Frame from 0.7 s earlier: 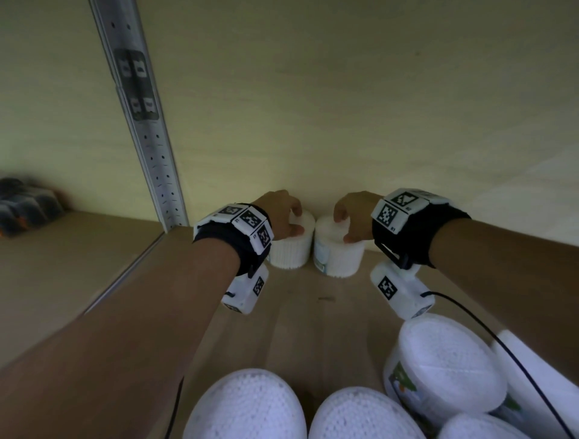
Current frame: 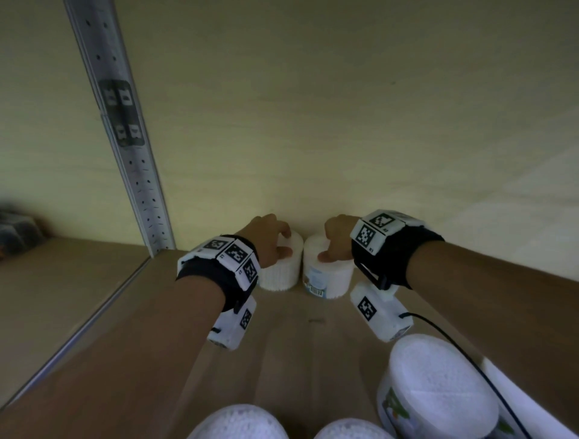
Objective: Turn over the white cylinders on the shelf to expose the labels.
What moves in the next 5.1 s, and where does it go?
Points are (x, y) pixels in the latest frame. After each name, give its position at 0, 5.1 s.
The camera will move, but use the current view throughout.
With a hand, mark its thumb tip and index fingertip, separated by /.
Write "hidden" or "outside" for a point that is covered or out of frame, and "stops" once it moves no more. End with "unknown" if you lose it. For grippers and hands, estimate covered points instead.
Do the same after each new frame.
white cylindrical cotton swab tub: (281, 264) (277, 278)
left hand: (291, 249)/(287, 235) (285, 269)/(284, 245)

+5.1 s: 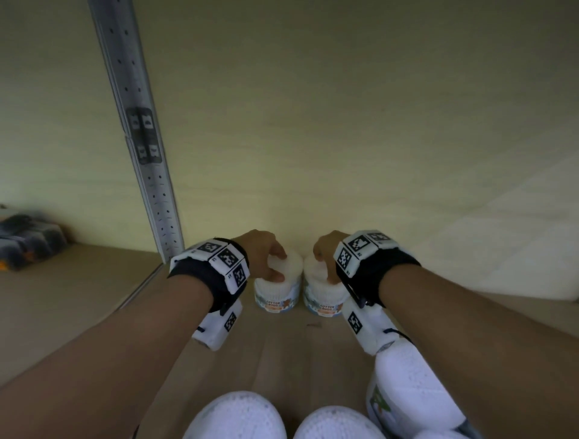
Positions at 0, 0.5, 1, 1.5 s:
white cylindrical cotton swab tub: (278, 284) (268, 324) (261, 359) (257, 369)
left hand: (285, 276)/(285, 254) (279, 318)/(278, 283) (265, 368)/(271, 320) (258, 368)/(272, 333)

